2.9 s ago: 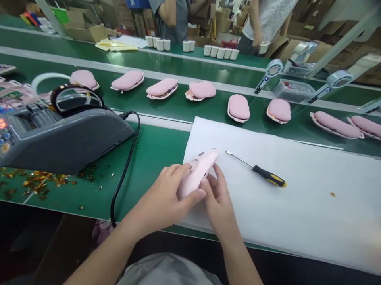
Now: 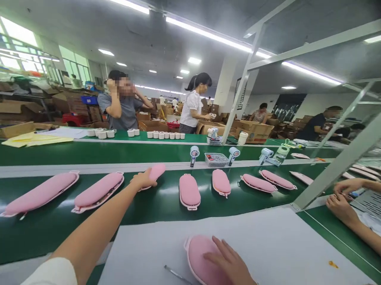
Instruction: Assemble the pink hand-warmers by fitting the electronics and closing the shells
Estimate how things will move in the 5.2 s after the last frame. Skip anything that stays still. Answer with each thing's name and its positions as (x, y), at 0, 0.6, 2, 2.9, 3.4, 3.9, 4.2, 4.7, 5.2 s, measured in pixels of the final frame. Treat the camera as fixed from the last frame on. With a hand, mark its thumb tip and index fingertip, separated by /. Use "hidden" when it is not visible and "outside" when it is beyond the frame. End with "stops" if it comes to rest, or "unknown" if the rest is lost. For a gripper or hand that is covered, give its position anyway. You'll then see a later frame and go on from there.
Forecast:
pink hand-warmer: (208, 261) (225, 277) stops
pink hand-warmer: (152, 174) outside outside outside outside outside outside outside outside
left hand: (157, 188)/(151, 171) outside outside outside outside outside outside outside outside
right hand: (212, 278)/(201, 259) outside outside outside outside outside outside unknown

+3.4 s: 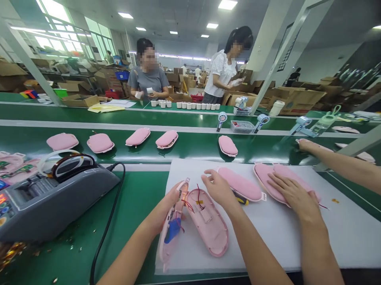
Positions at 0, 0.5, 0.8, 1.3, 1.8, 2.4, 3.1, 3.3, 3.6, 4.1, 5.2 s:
pink hand-warmer: (189, 222) (186, 221) (185, 223) (187, 224) (188, 225) (188, 220) (180, 214) (179, 215) (181, 216) (175, 215) (177, 216)
left hand: (180, 188)/(186, 183) (176, 189)/(186, 186) (177, 190)/(187, 182) (177, 190)/(189, 183) (180, 191)/(190, 186) (175, 194)/(185, 185) (175, 205)/(162, 179) (168, 200)/(163, 180) (167, 200)/(164, 181) (168, 203)/(167, 181) (167, 209)/(167, 184)
right hand: (197, 181)/(197, 178) (187, 206)/(188, 207) (188, 203)/(186, 210) (193, 207)/(187, 215) (267, 181)/(243, 184) (203, 213)/(203, 203) (188, 206)/(192, 195) (186, 212)/(192, 199) (189, 211)/(192, 198) (178, 212)/(182, 195) (178, 212)/(180, 191)

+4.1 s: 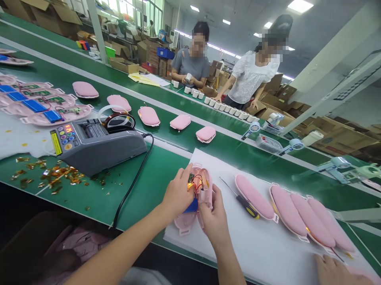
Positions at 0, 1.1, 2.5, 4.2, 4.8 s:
pink hand-warmer: (194, 199) (197, 200) (196, 207) (201, 232) (212, 231)
left hand: (189, 185)/(192, 166) (188, 191)/(193, 169) (199, 190)/(197, 173) (198, 222)/(214, 190) (220, 242)/(223, 190)
right hand: (202, 197)/(205, 185) (202, 198)/(205, 180) (205, 194)/(200, 181) (233, 180)/(208, 199) (234, 171)/(225, 195)

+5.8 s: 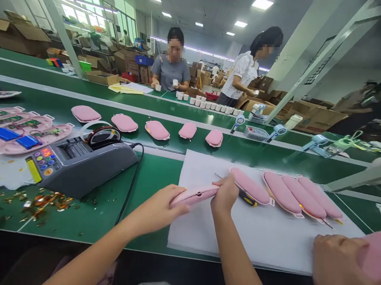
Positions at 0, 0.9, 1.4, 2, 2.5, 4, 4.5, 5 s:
pink hand-warmer: (196, 195) (185, 165) (191, 175) (221, 143) (243, 137) (253, 143) stops
pink hand-warmer: (188, 131) (188, 131) (188, 131) (188, 131) (198, 130) (201, 198) (193, 208) (195, 213)
left hand: (188, 201)/(190, 198) (179, 180)/(182, 178) (176, 193)/(180, 182) (178, 147)/(177, 145) (199, 128)/(195, 129) (190, 191)/(191, 170) (186, 175)/(193, 188) (189, 180)/(195, 194)
right hand: (228, 174)/(215, 189) (198, 182)/(193, 178) (210, 196)/(208, 186) (230, 152)/(228, 156) (241, 144)/(245, 141) unknown

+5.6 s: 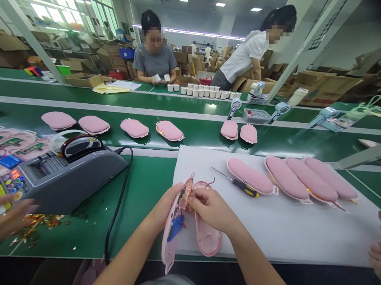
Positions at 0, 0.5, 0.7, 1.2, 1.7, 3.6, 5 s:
pink hand-warmer: (188, 222) (191, 219) (193, 223) (194, 224) (191, 229) (190, 227) (193, 227)
left hand: (184, 183)/(192, 196) (190, 184)/(196, 195) (191, 185)/(198, 198) (189, 185)/(202, 193) (189, 191)/(201, 193) unknown
right hand: (191, 201)/(191, 211) (191, 200)/(192, 209) (194, 197)/(193, 206) (204, 184)/(201, 185) (197, 204)/(195, 210) (194, 201)/(189, 214) (199, 212)/(189, 196)

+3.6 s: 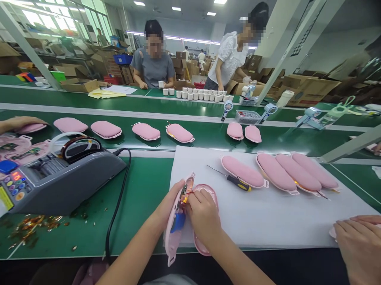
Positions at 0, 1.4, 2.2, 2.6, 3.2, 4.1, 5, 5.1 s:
pink hand-warmer: (187, 218) (188, 216) (196, 206) (194, 209) (184, 207) (186, 206) (177, 207) (178, 207)
right hand: (190, 196)/(187, 208) (195, 205)/(186, 191) (207, 189)/(200, 180) (211, 195)/(204, 179) (189, 213)/(194, 186) (194, 196)/(193, 176) (184, 190)/(179, 184) (184, 190)/(178, 185)

